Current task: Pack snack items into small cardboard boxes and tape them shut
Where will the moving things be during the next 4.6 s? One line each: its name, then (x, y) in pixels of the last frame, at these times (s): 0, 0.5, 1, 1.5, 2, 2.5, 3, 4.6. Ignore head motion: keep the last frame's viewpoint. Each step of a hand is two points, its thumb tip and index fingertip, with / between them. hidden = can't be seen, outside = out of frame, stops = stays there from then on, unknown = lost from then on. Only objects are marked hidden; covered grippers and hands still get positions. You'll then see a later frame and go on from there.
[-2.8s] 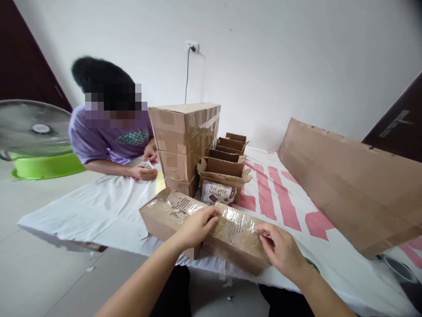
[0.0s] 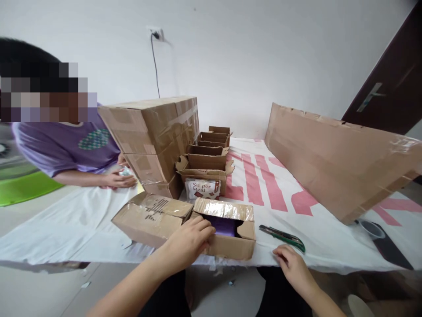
small cardboard box: (224, 231) (229, 232) (229, 226) (230, 226) (233, 223) (234, 224) (235, 224) (203, 176)
purple tissue pack: (224, 226) (224, 226) (224, 226) (224, 226) (224, 226) (227, 212) (230, 192) (257, 258)
left hand: (209, 240)/(213, 241) (228, 243)/(226, 241) (224, 233)/(218, 217) (202, 217)/(204, 211) (206, 240)/(204, 211) (205, 240)/(204, 211) (216, 210)/(212, 197) (223, 278)/(228, 251)
right hand: (278, 254)/(273, 256) (285, 258)/(284, 266) (278, 234)/(276, 234) (248, 224)/(251, 222) (253, 214)/(248, 216) unknown

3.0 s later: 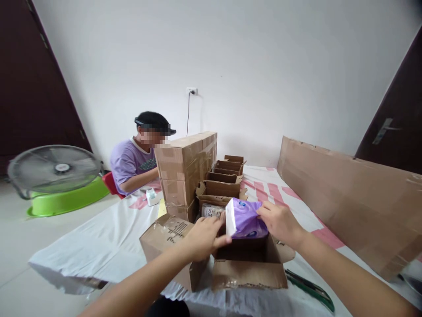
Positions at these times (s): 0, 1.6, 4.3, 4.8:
small cardboard box: (249, 257) (219, 202) stops
purple tissue pack: (246, 219) (274, 301) (221, 230) (219, 226)
left hand: (233, 237)/(228, 223) outside/(241, 290) (236, 271)/(235, 248) (138, 237)/(140, 233)
right hand: (260, 213)/(259, 220) outside/(273, 283) (224, 239)/(230, 231) (206, 278)/(213, 253)

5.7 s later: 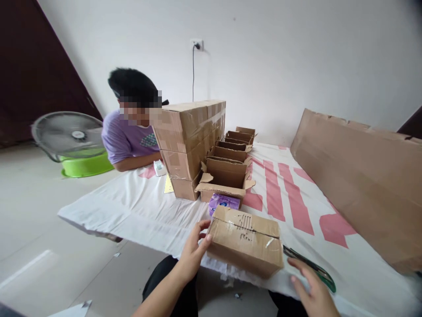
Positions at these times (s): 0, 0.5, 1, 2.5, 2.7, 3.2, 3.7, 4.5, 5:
small cardboard box: (245, 240) (243, 241) (233, 246) (244, 241) (245, 241) (242, 252) (238, 253) (243, 253) (243, 255)
green utility knife: (311, 267) (293, 253) (183, 228) (301, 254) (298, 258) hidden hidden hidden hidden
left hand: (210, 232)/(212, 223) (215, 226)/(218, 219) (213, 228)/(218, 218) (213, 228)/(218, 217) (215, 234)/(218, 225) (211, 251)/(212, 254) (223, 257)/(225, 219) stops
right hand: (292, 275)/(288, 261) (305, 257)/(304, 249) (251, 226)/(234, 218) (317, 263)/(304, 248) (308, 264)/(299, 250) (278, 268)/(278, 263) (251, 234)/(246, 238) (233, 227)/(230, 227) (235, 227)/(229, 227)

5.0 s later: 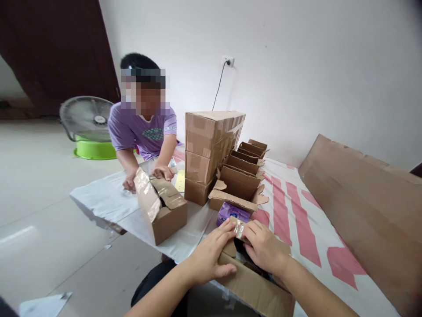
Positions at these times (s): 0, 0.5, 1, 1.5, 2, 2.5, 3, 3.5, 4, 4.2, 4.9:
small cardboard box: (256, 275) (257, 274) (257, 273) (255, 274) (256, 276) (255, 275) (257, 266) (262, 269) (258, 262) (257, 262) (263, 267)
left hand: (235, 273)/(238, 235) (237, 273)/(238, 236) (236, 273)/(237, 236) (237, 273)/(238, 236) (237, 273)/(238, 236) (235, 273)/(237, 235) (234, 268)/(237, 233) (237, 261)/(242, 262) (236, 245)/(238, 240) (224, 241)/(221, 239) (233, 277)/(229, 259)
right hand: (248, 243)/(243, 242) (250, 236)/(243, 232) (250, 235)/(246, 233) (248, 232)/(245, 235) (248, 236)/(246, 238) (248, 236)/(245, 240) outside outside/(294, 311) (274, 272)/(270, 270) (282, 261)/(280, 261) (275, 278)/(267, 270)

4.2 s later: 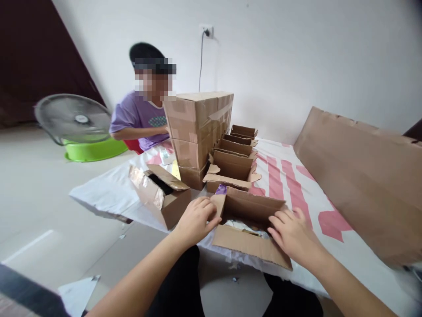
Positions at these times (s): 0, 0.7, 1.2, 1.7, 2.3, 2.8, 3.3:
small cardboard box: (249, 229) (257, 233) (248, 229) (235, 218) (234, 211) stops
blue and white snack bag: (246, 229) (244, 232) (251, 225) (298, 194) (285, 174) (243, 147) (271, 174)
left hand: (219, 216)/(216, 215) (230, 244)/(226, 230) (223, 237)/(221, 227) (230, 219)/(227, 203) (267, 165)/(261, 163) (233, 139)/(234, 141) (256, 163)/(250, 157)
right hand: (272, 226)/(271, 226) (268, 240)/(261, 235) (271, 221)/(265, 224) (317, 205)/(306, 206) (304, 190)/(303, 180) (282, 176)/(281, 172) (286, 172)/(275, 174)

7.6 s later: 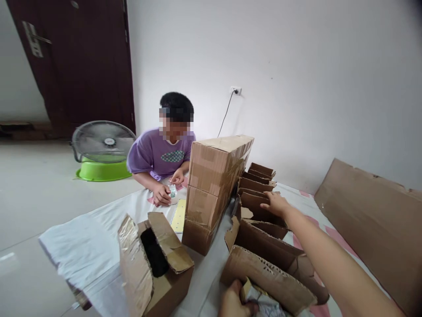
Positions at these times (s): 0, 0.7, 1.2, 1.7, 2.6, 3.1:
small cardboard box: (260, 211) (261, 197) stops
small cardboard box with shiny tape: (156, 266) (156, 266) (156, 266) (156, 266) outside outside
blue and white snack bag: (264, 302) (266, 287) (245, 272) (250, 275) stops
left hand: (254, 293)/(250, 285) (244, 263)/(241, 258) (227, 251)/(220, 238) outside outside/(204, 304) outside
right hand: (262, 205)/(264, 194) (305, 304)/(308, 294) (263, 274)/(267, 267) unknown

